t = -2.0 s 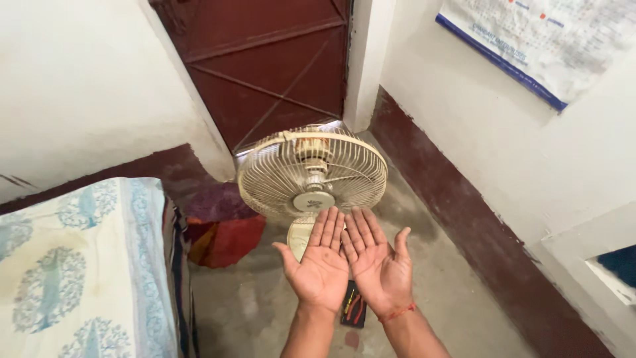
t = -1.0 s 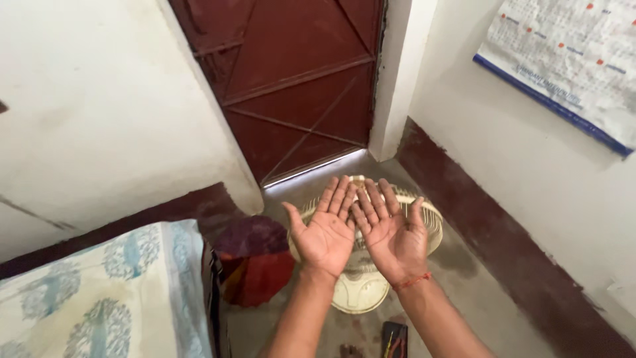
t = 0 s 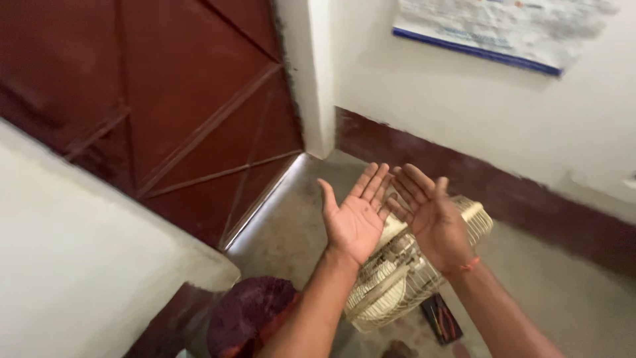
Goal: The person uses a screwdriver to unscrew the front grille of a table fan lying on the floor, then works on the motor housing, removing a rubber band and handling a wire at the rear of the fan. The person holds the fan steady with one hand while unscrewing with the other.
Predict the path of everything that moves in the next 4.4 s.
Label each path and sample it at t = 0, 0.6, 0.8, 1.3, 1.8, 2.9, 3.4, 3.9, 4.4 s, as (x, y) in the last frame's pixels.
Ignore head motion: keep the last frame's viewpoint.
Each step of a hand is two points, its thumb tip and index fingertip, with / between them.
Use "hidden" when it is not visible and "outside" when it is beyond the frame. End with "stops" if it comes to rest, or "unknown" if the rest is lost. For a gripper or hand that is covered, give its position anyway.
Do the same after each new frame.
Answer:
thin orange twisted wire: (377, 221) (377, 221) (377, 221) (377, 221) (385, 240) (382, 236) (383, 227) stops
left hand: (319, 180)/(376, 165) (365, 145)/(416, 169) (381, 143)/(429, 176) (421, 162)/(440, 203) (397, 238)/(387, 255) (395, 222)/(398, 229) (383, 216)/(387, 217) (388, 191)/(390, 206) (392, 191)/(391, 209)
right hand: (447, 179)/(405, 167) (407, 207)/(410, 189) (408, 213)/(414, 195) (407, 222)/(420, 206) (373, 239)/(385, 226) (374, 239)/(391, 229) (375, 237)/(390, 228) (381, 232)/(393, 229) (381, 232)/(391, 229)

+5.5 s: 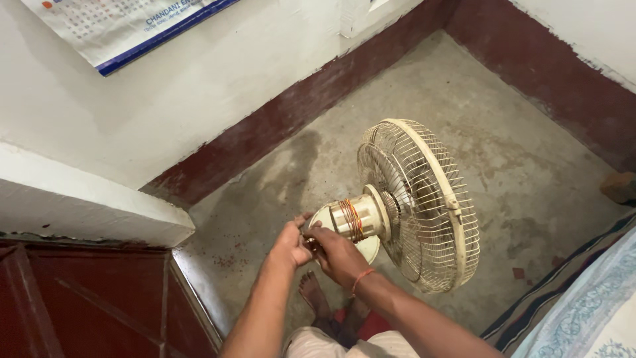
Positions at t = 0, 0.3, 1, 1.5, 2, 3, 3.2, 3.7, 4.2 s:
thin orange twisted wire: (350, 219) (328, 208) (319, 230) (316, 214) (318, 195) (328, 237) (330, 245) (341, 247) (338, 243)
left hand: (305, 217)/(313, 214) (285, 218)/(287, 214) (315, 234)/(320, 232) (311, 221)/(315, 214) (285, 192)/(288, 188) (322, 235)/(332, 233) (314, 240)/(321, 236) (315, 238)/(328, 244) (312, 218)/(343, 225)
right hand: (313, 248)/(307, 235) (337, 217)/(334, 191) (323, 221)/(314, 206) (331, 202)/(326, 188) (350, 200)/(344, 180) (324, 220)/(313, 206) (343, 207)/(332, 196) (352, 232)/(339, 204) (354, 229)/(339, 204)

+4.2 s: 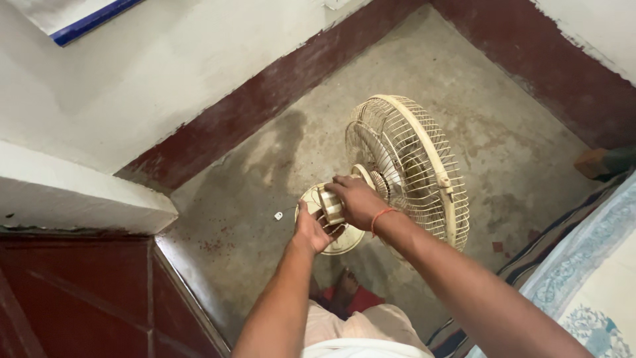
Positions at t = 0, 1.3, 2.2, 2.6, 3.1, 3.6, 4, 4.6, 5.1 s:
thin orange twisted wire: (326, 225) (322, 192) (312, 213) (313, 221) (306, 205) (311, 205) (314, 206) (309, 178) (308, 172)
left hand: (300, 200)/(330, 206) (314, 172)/(316, 180) (309, 221)/(316, 209) (331, 236)/(340, 232) (281, 214)/(291, 214) (289, 184)/(296, 180) (315, 198)/(289, 185) (265, 173)/(273, 169) (258, 182)/(264, 177)
right hand: (343, 210)/(327, 185) (338, 212)/(329, 175) (318, 216)/(314, 209) (319, 223)/(315, 214) (332, 214)/(318, 181) (325, 201)/(317, 173) (328, 195)/(323, 166) (333, 197)/(333, 167) (326, 188)/(323, 179)

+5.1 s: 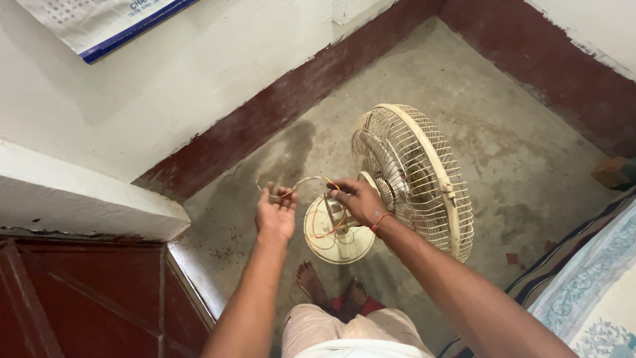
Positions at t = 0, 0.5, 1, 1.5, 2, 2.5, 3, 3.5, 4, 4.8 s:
thin orange twisted wire: (316, 180) (319, 188) (318, 181) (308, 178) (322, 170) (319, 203) (326, 251) (339, 241) (343, 244) (344, 207)
left hand: (267, 190)/(273, 185) (336, 206)/(337, 202) (322, 194)/(327, 191) (255, 176)/(258, 169) (287, 199)/(299, 209) (326, 218)/(333, 220) (310, 255)/(318, 255) (340, 255)/(336, 251) (342, 249)/(337, 245) (343, 197)/(344, 194)
right hand: (333, 195)/(330, 186) (332, 185)/(327, 187) (333, 188)/(328, 186) (341, 190)/(355, 162) (344, 180)/(335, 178) (337, 214)/(324, 201) (343, 253)/(335, 237) (351, 236)/(344, 226) (352, 248)/(351, 237) (353, 228)/(354, 205)

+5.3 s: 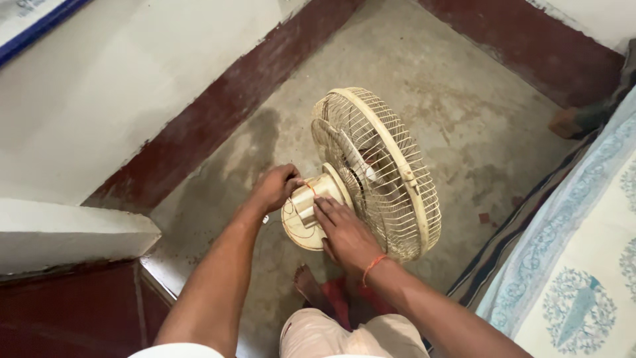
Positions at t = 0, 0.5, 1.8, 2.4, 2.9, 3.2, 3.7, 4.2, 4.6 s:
left hand: (301, 180)/(296, 177) (299, 205)/(302, 202) (322, 212)/(323, 215) (304, 183)/(301, 182) unknown
right hand: (326, 241)/(316, 206) (330, 246)/(315, 204) (336, 215)/(311, 192) (328, 216)/(310, 187) (328, 225)/(316, 184) (330, 229)/(312, 188) (333, 229)/(311, 191) (337, 234)/(312, 195) (340, 233)/(313, 196)

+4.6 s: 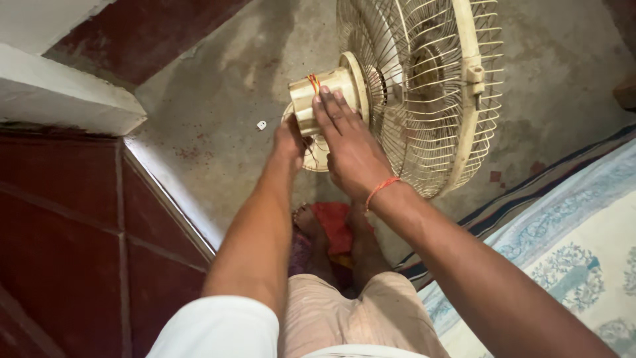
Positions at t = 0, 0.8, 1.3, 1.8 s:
left hand: (303, 111)/(312, 107) (321, 129)/(319, 127) (306, 62)/(294, 57) (294, 99)/(307, 94)
right hand: (342, 152)/(319, 97) (333, 147)/(320, 91) (325, 154)/(315, 95) (330, 154)/(316, 96)

